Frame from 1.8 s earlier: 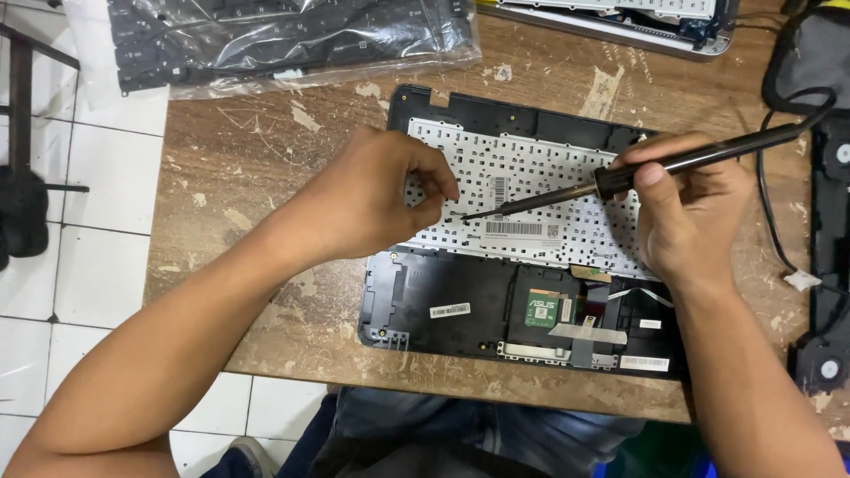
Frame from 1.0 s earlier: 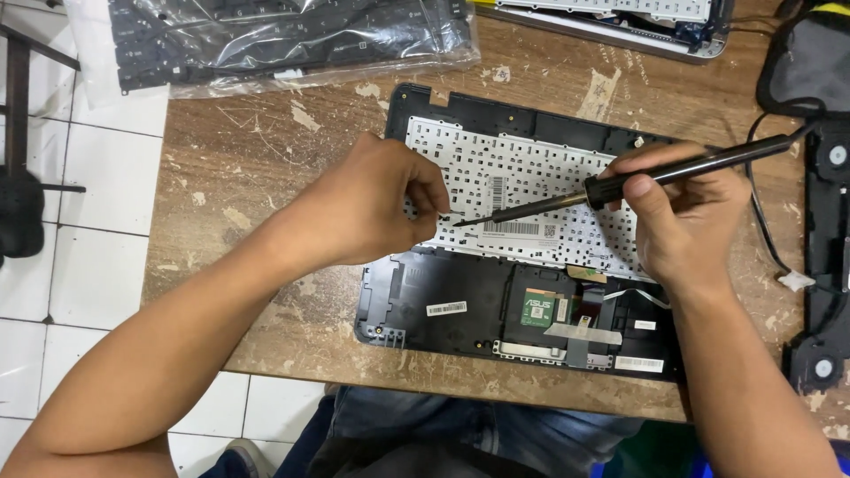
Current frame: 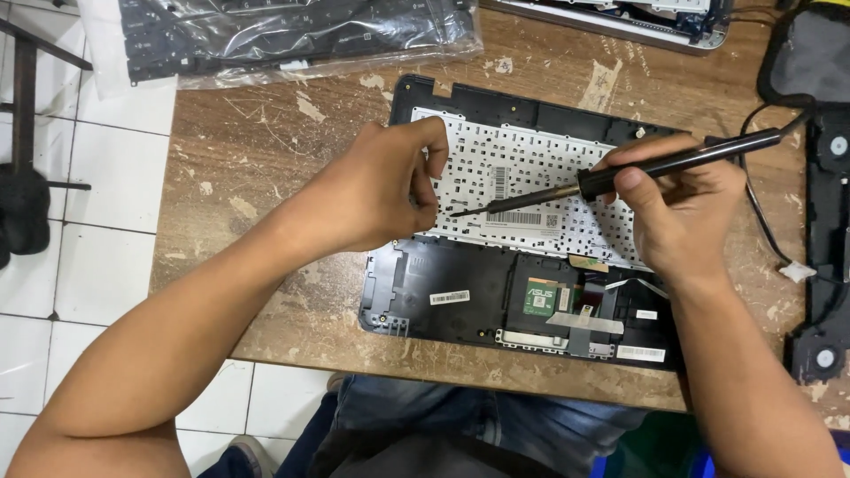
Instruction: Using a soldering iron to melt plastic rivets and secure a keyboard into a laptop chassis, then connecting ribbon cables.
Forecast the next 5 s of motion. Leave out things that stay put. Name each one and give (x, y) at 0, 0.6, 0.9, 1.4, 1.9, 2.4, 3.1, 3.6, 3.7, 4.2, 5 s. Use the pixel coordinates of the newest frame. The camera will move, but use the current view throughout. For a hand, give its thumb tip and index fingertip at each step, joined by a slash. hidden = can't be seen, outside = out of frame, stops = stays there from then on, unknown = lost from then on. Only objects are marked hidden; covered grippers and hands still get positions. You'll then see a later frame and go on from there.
left hand: (422, 220)/(436, 194) (424, 219)/(435, 194) (423, 222)/(441, 198) (430, 225)/(441, 195) (426, 229)/(438, 181) (432, 229)/(442, 200) (439, 207)/(443, 212) stops

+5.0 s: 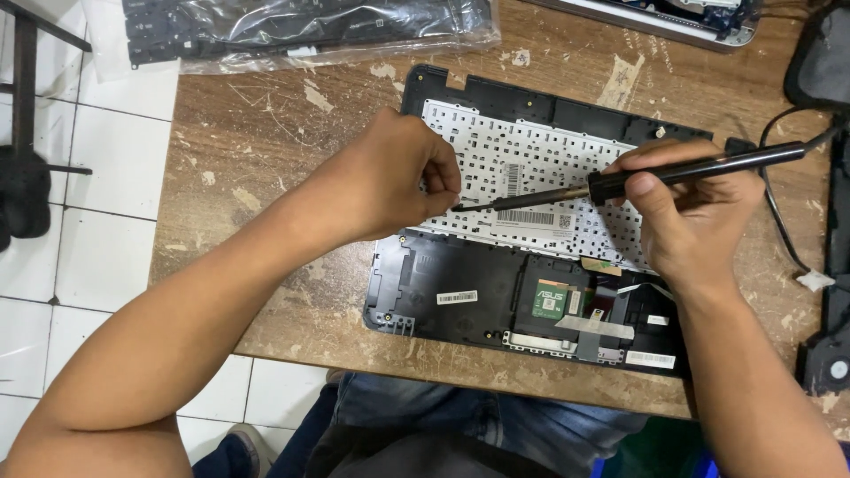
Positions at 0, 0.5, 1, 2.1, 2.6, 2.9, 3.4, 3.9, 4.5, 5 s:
black soldering iron: (620, 185) (619, 184) (619, 185) (612, 195) (610, 202) (620, 205) (614, 205) (609, 201) (612, 198) (616, 197)
right hand: (631, 172)/(627, 164) (627, 170)/(626, 167) (620, 173)/(627, 170) (611, 185)/(622, 174) (607, 192)/(619, 181) (622, 194)/(631, 185) (621, 193)/(628, 184) (610, 193)/(620, 182) (612, 187)/(621, 176) (619, 186)/(630, 179)

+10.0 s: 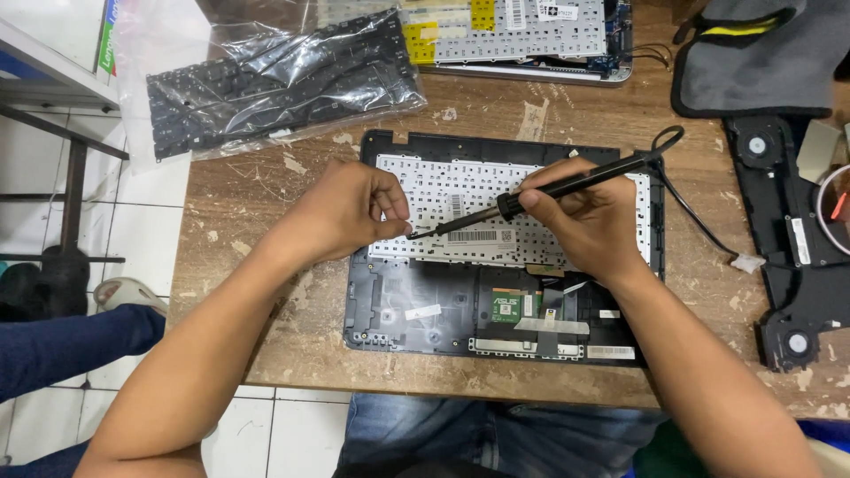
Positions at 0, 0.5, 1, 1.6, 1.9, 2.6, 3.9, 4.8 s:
right hand: (523, 195)/(526, 191) (519, 188)/(523, 189) (522, 188)/(524, 188) (539, 190)/(543, 188) (531, 194)/(533, 187) (524, 196)/(528, 189) (520, 196)/(524, 189) (519, 211)/(524, 200)

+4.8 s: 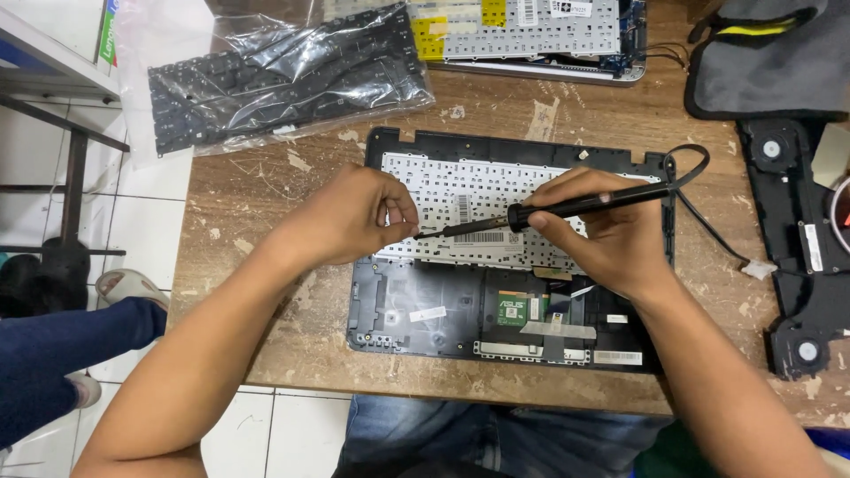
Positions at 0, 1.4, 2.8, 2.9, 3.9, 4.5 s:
black soldering iron: (535, 215) (536, 229) (535, 227) (535, 226) (567, 214) (573, 214)
right hand: (529, 213)/(535, 202) (530, 234)/(539, 226) (530, 230)/(537, 224) (530, 230)/(538, 223) (565, 222)/(575, 210) (573, 218)/(581, 206)

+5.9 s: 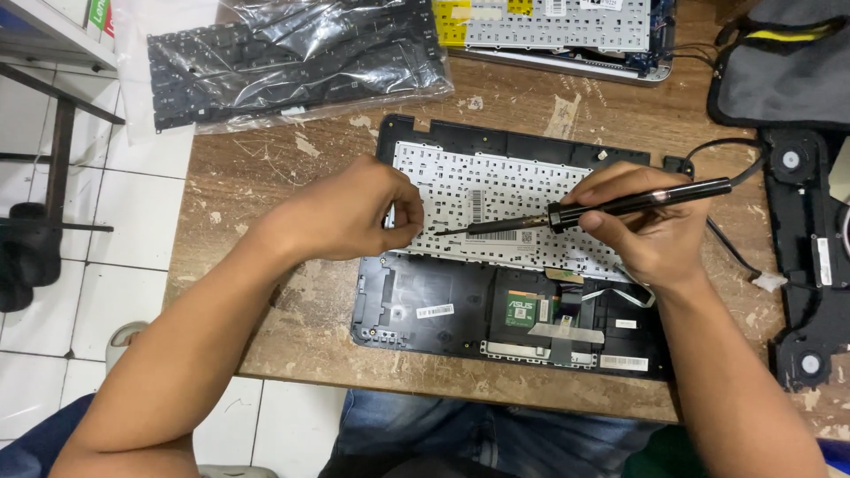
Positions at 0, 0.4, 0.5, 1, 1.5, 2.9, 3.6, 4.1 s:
black soldering iron: (578, 214) (572, 216) (570, 216) (562, 216) stops
right hand: (579, 215)/(587, 206) (571, 216)/(580, 205) (570, 218)/(578, 207) (562, 221)/(569, 209) (562, 223)/(569, 209) (557, 232)/(567, 224) (559, 227)/(568, 219) (556, 225)/(565, 217)

